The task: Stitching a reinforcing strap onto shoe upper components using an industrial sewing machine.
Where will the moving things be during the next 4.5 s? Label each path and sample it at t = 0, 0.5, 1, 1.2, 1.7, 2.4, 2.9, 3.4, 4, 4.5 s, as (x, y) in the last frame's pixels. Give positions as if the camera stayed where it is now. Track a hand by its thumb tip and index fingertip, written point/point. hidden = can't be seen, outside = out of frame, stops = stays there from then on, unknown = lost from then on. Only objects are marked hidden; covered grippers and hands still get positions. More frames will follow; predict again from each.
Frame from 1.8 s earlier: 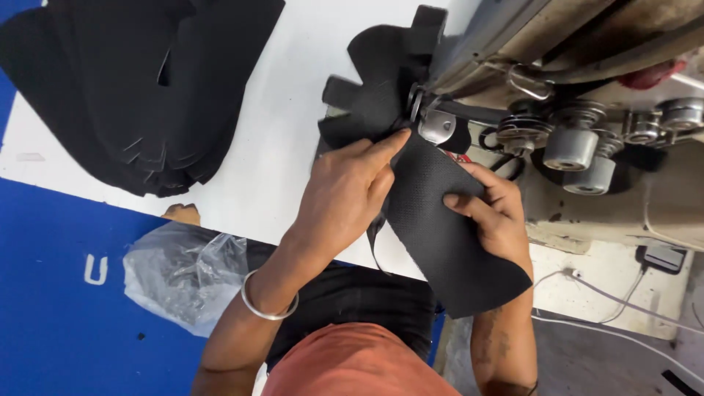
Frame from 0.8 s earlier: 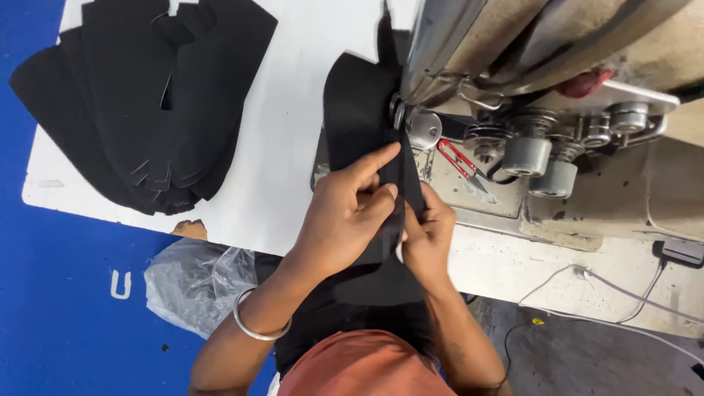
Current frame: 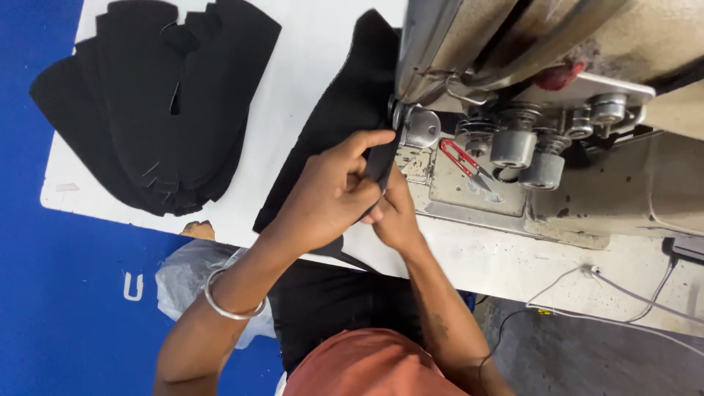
black fabric shoe upper: (347, 119) (339, 135) (351, 134) (369, 126) (365, 119) (378, 111) (361, 94) stops
long black reinforcing strap: (381, 171) (370, 215) (379, 220) (388, 222) (382, 198) (382, 188) (372, 253) (415, 221) (428, 213) (420, 204)
left hand: (376, 187)/(388, 139) (333, 321)/(340, 289) (326, 265)/(328, 237) (371, 157)/(329, 97) (384, 134)/(367, 91) (392, 79)/(376, 41) (397, 176)/(387, 159) (407, 202)/(407, 183) (445, 279)/(443, 268) (403, 294)/(402, 283)
right hand: (365, 184)/(358, 171) (358, 184)/(362, 185) (386, 201)/(384, 207) (393, 219)/(389, 215) (379, 223)/(371, 222) (373, 220)/(367, 221) (369, 286)/(373, 288) (426, 335)/(432, 327) (473, 383)/(476, 377) (438, 222)/(429, 214)

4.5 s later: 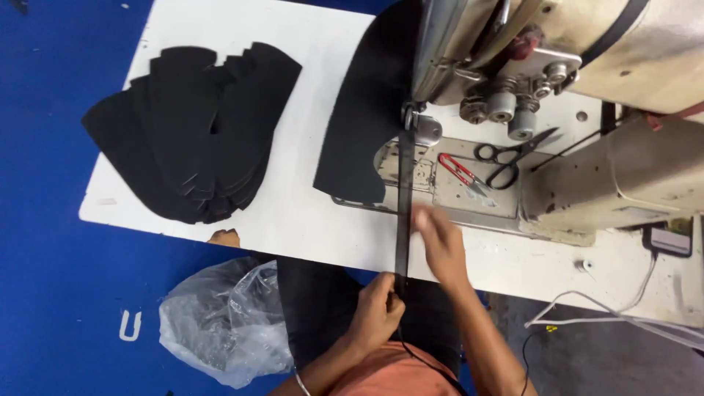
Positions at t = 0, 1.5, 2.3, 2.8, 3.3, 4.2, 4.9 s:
black fabric shoe upper: (215, 130) (195, 133) (318, 193) (352, 154) (356, 138) (356, 117) (345, 131)
long black reinforcing strap: (404, 215) (376, 177) (382, 208) (377, 217) (369, 212) (382, 155) (366, 197)
left hand: (397, 298)/(395, 287) (187, 106)/(143, 105) (335, 222)/(328, 195) (361, 171)/(353, 148) (359, 155)/(353, 133) (377, 161)/(361, 143) (362, 168)/(357, 150)
right hand: (420, 222)/(412, 219) (368, 207)/(375, 219) (370, 274)/(377, 284) (370, 289)/(371, 303) (353, 281)/(341, 283) (360, 257)/(348, 266) (362, 255)/(350, 265)

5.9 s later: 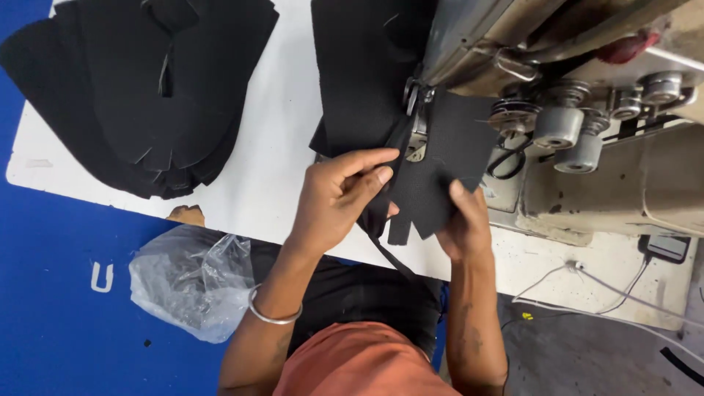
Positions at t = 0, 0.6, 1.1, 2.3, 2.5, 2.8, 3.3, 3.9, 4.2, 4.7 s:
black fabric shoe upper: (394, 134) (394, 115) (404, 121) (399, 111) (411, 139) (413, 139) (415, 161) (407, 157) (380, 122) (362, 121)
long black reinforcing strap: (380, 215) (381, 203) (394, 205) (376, 220) (388, 225) (376, 228) (387, 232) (402, 219) (406, 208) (386, 206)
left hand: (386, 172)/(398, 154) (389, 150)/(401, 125) (399, 158)/(408, 131) (387, 158)/(406, 124) (392, 156)/(411, 124) (386, 155)/(405, 124) (395, 165)/(411, 129) (397, 163)/(406, 133) (400, 167)/(408, 134) (383, 178)/(397, 141)
right hand: (448, 185)/(439, 164) (444, 171)/(443, 150) (427, 174)/(432, 156) (411, 241)/(394, 235) (546, 104)/(520, 108) (481, 114)/(484, 102) (433, 175)/(439, 175) (428, 169)/(424, 168) (406, 175)/(400, 172) (383, 183)/(368, 177)

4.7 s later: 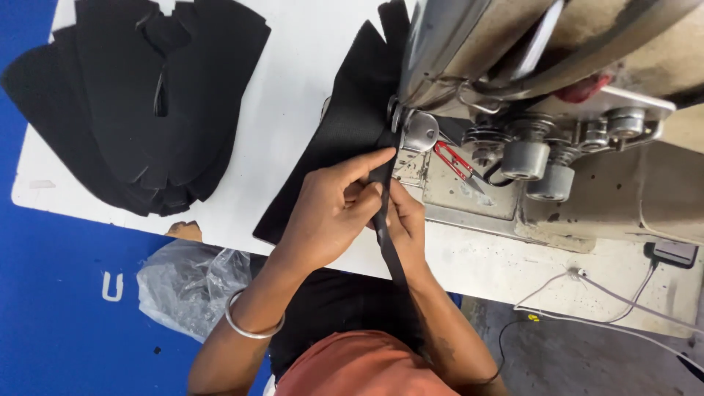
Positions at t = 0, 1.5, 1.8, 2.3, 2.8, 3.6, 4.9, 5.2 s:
black fabric shoe upper: (354, 132) (351, 125) (361, 115) (302, 147) stops
black fabric shoe upper: (162, 105) (162, 105) (162, 105) (140, 102) (143, 109) (378, 182) (392, 166) (381, 175)
long black reinforcing strap: (383, 215) (377, 194) (376, 188) (398, 177) (389, 188) (385, 230) (379, 219) (371, 224)
left hand: (379, 187)/(392, 149) (379, 97)/(373, 74) (387, 72)/(379, 49) (148, 42)/(83, 22) (120, 68)/(65, 40) (378, 170)/(362, 137) (380, 141)/(371, 108) (384, 133)/(367, 96)
right hand: (380, 191)/(365, 185) (359, 236)/(351, 238) (354, 230)/(348, 237) (369, 235)/(360, 232) (370, 262)/(372, 275) (364, 353)/(365, 361) (345, 327)/(352, 330) (349, 314)/(359, 319)

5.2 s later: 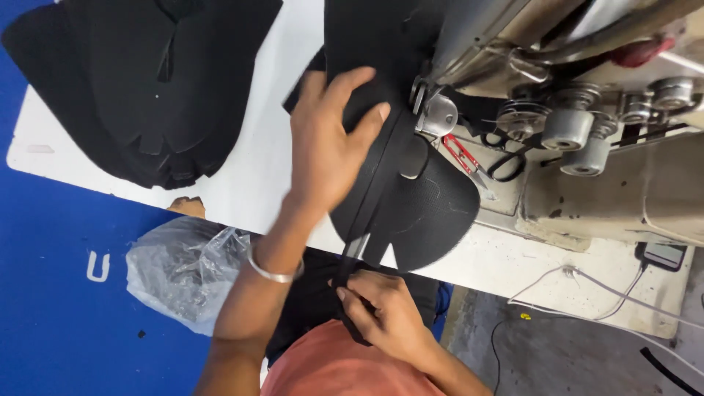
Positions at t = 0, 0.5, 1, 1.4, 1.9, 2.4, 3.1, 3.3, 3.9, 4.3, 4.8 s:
black fabric shoe upper: (391, 137) (388, 131) (385, 135) (390, 137) (396, 144) (397, 139) (408, 140) (410, 138) (407, 124) (412, 136) (418, 134)
long black reinforcing strap: (368, 209) (402, 154) (377, 214) (377, 213) (376, 224) (379, 217) (393, 219) (391, 217) (389, 221) (391, 216) (389, 212)
left hand: (388, 115)/(373, 77) (395, 164)/(390, 129) (382, 160)/(385, 150) (385, 167)/(392, 157) (387, 182)/(396, 153) (383, 171)/(394, 143) (393, 165)/(401, 142) (394, 155)/(404, 132) (397, 148)/(408, 129) (393, 148)/(405, 128) (397, 154)/(408, 130)
right hand: (343, 296)/(353, 301) (350, 278)/(352, 276) (364, 290)/(357, 293) (360, 274)/(360, 278) (458, 205)/(450, 183) (458, 182)/(456, 162) (438, 172)/(448, 151) (430, 175)/(445, 159) (434, 170)/(435, 146) (419, 179)/(417, 167) (407, 180)/(408, 172)

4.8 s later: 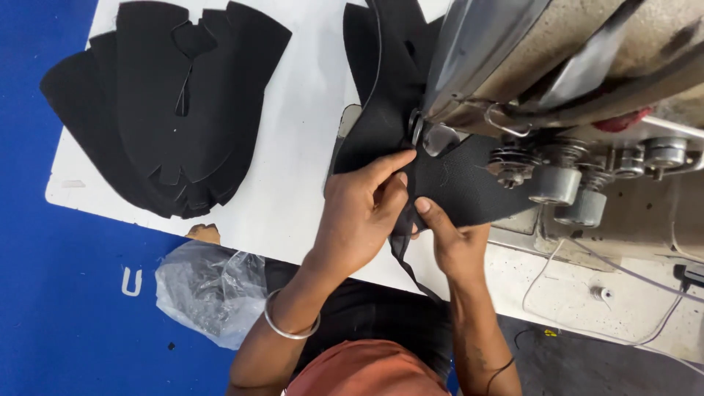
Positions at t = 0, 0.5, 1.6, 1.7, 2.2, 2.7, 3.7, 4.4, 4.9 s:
black fabric shoe upper: (427, 160) (428, 161) (467, 203) (466, 202) (417, 194) (413, 195) (364, 128) (362, 153) (362, 153)
long black reinforcing strap: (399, 236) (400, 229) (389, 257) (391, 254) (387, 253) (405, 232) (386, 198) (380, 214) (396, 212)
left hand: (406, 178)/(417, 153) (406, 175)/(415, 148) (389, 181)/(408, 147) (394, 183)/(413, 148) (397, 187)/(409, 154) (406, 186)/(413, 155) (384, 185)/(402, 148) (338, 336)/(354, 294) (347, 257)/(337, 237)
right hand: (419, 201)/(420, 192) (393, 201)/(400, 180) (502, 179)/(486, 152) (518, 203)/(498, 171) (435, 201)/(430, 202) (429, 190)/(423, 193) (385, 186)/(375, 170) (410, 193)/(396, 197) (391, 235)/(385, 233)

